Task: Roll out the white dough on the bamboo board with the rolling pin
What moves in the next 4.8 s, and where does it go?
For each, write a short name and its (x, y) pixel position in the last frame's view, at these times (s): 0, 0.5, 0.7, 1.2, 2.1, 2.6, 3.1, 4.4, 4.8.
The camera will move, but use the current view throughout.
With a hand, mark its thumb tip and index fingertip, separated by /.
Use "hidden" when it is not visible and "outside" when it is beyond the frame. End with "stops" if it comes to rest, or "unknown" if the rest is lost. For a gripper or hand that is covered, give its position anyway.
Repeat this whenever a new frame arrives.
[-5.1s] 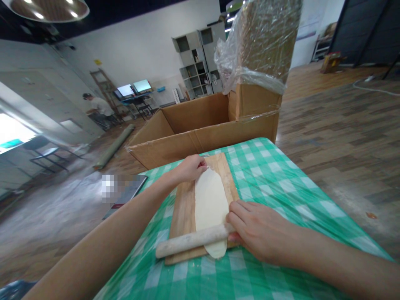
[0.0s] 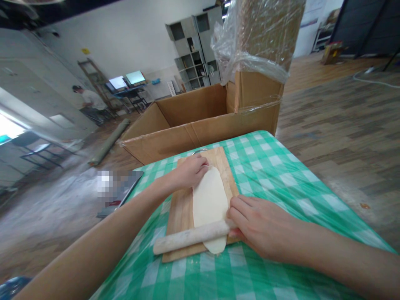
flat white dough: (211, 206) (211, 205) (211, 206) (211, 206) (211, 207) (210, 207) (210, 206) (205, 189) (205, 189)
left hand: (209, 167)/(206, 173) (207, 169)/(208, 168) (207, 172)/(208, 171) (207, 176)/(203, 177) (211, 176)/(204, 179) (205, 177)/(202, 180) (201, 175)/(197, 179) (198, 164)/(200, 158) (192, 158)/(196, 158)
right hand: (230, 234)/(235, 227) (231, 233)/(236, 227) (230, 234)/(235, 227) (231, 234)/(236, 227) (231, 234)/(236, 228) (230, 234)/(235, 228) (230, 235)/(235, 228) (237, 228)/(236, 231) (238, 227)/(237, 231)

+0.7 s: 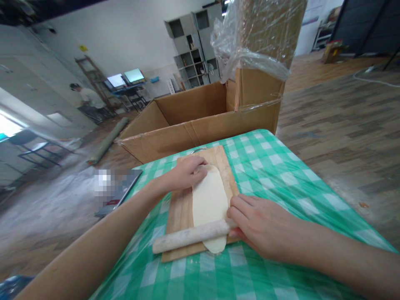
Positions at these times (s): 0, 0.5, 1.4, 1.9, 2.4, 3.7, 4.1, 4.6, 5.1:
wooden rolling pin: (196, 234) (196, 234) (195, 234) (195, 236) (195, 236) (201, 235) (203, 234) (206, 224) (206, 204)
flat white dough: (210, 205) (210, 206) (210, 206) (209, 206) (210, 206) (204, 189) (204, 188) (200, 187) (200, 187)
left hand: (206, 171)/(207, 170) (206, 175)/(202, 176) (210, 175)/(203, 178) (204, 176)/(201, 179) (200, 174)/(196, 179) (197, 163)/(199, 156) (191, 156)/(195, 157) (177, 152)/(180, 152) (194, 199)/(191, 181)
right hand: (229, 234)/(235, 226) (230, 234)/(235, 227) (230, 233)/(236, 227) (230, 234)/(235, 227) (230, 234)/(235, 228) (237, 227)/(235, 230) (238, 226)/(237, 231) (238, 219)/(238, 222) (222, 199)/(224, 197)

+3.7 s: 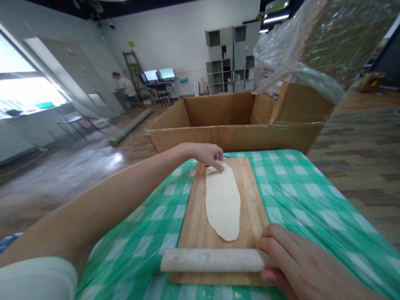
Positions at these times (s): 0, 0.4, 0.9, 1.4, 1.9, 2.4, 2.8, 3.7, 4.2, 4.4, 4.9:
wooden rolling pin: (220, 260) (222, 258) (226, 247) (228, 221) (231, 233) (237, 243) (231, 206) (234, 221) (233, 230) (236, 245) (226, 197)
flat white dough: (223, 200) (223, 199) (224, 199) (224, 199) (224, 199) (224, 199) (224, 199) (224, 199) (224, 199) (224, 199) (221, 185)
left hand: (221, 170)/(222, 163) (215, 162)/(218, 163) (207, 155)/(209, 155) (216, 212)/(213, 189) (233, 274)/(221, 219) (232, 264)/(217, 219) (221, 191)/(215, 175) (223, 211)/(205, 186) (228, 234)/(210, 197) (234, 265)/(216, 213) (217, 176)/(206, 168)
right hand: (267, 265)/(263, 267) (269, 264)/(265, 269) (268, 254)/(266, 256) (252, 223)/(251, 219) (249, 224)/(245, 193) (261, 255)/(251, 210) (239, 192)/(236, 173) unknown

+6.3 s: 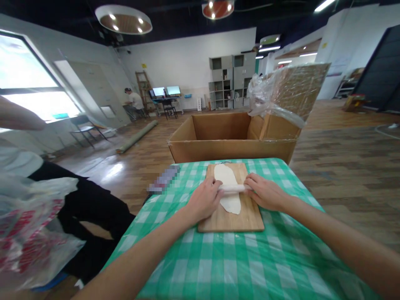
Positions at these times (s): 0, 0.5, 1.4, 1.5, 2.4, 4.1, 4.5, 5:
wooden rolling pin: (231, 189) (226, 173) (233, 188) (233, 190) (225, 173) (227, 174) (227, 184) (225, 172)
right hand: (247, 191)/(246, 190) (231, 163)/(235, 158) (246, 204)/(245, 183) (247, 205)/(245, 183) (228, 163)/(230, 157) (228, 166)/(232, 162) (234, 190)/(235, 175) (226, 164)/(228, 160)

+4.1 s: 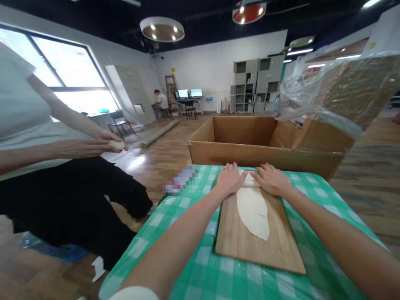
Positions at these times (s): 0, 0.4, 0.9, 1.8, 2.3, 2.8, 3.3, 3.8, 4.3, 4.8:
wooden rolling pin: (250, 183) (252, 196) (248, 180) (253, 197) (247, 194) (262, 179) (269, 180) (268, 180) (269, 180) (272, 180)
flat white dough: (252, 207) (252, 207) (252, 207) (252, 207) (254, 202) (253, 195) (255, 193) (256, 192) (252, 188) (251, 190)
left hand: (247, 171)/(235, 163) (255, 203)/(241, 180) (246, 168)/(235, 162) (254, 211)/(242, 185) (269, 237)/(267, 212) (277, 235)/(273, 220) (273, 221)/(264, 213) (259, 204)/(255, 208) (263, 191)/(256, 188) (256, 208)/(258, 212)
right hand: (253, 175)/(257, 170) (261, 205)/(261, 186) (250, 172)/(251, 167) (263, 213)/(262, 191) (268, 198)/(260, 189) (280, 193)/(276, 190) (287, 194)/(285, 192) stops

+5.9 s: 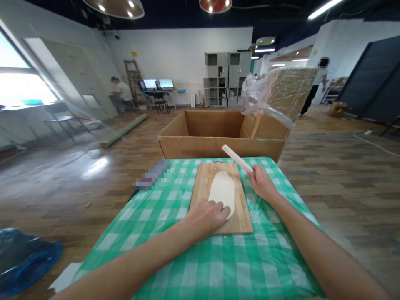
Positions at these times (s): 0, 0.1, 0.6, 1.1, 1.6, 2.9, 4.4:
wooden rolling pin: (239, 161) (240, 161) (238, 162) (238, 161) (238, 160) (215, 179) (249, 195)
flat white dough: (222, 194) (222, 194) (222, 207) (221, 207) (222, 200) (222, 201) (220, 189)
left hand: (224, 217)/(222, 217) (231, 224)/(226, 219) (219, 179)/(216, 179) (223, 177)/(219, 177) (221, 167)/(221, 166) (214, 168)/(214, 165) (218, 160)/(217, 159)
right hand: (249, 172)/(250, 172) (249, 172)/(250, 172) (248, 172)/(249, 173) (249, 173)/(250, 174) (249, 172)/(250, 173) (226, 186)/(226, 178) (218, 166)/(227, 169)

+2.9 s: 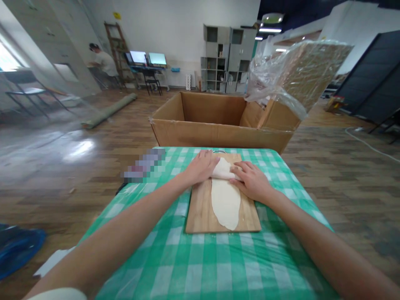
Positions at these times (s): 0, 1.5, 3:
wooden rolling pin: (224, 174) (262, 193) (262, 193)
flat white dough: (225, 196) (224, 183) (226, 189)
left hand: (217, 159)/(216, 155) (222, 150)/(220, 149) (216, 178)/(219, 169)
right hand: (230, 179)/(230, 171) (222, 158)/(231, 161) (231, 173)/(225, 172)

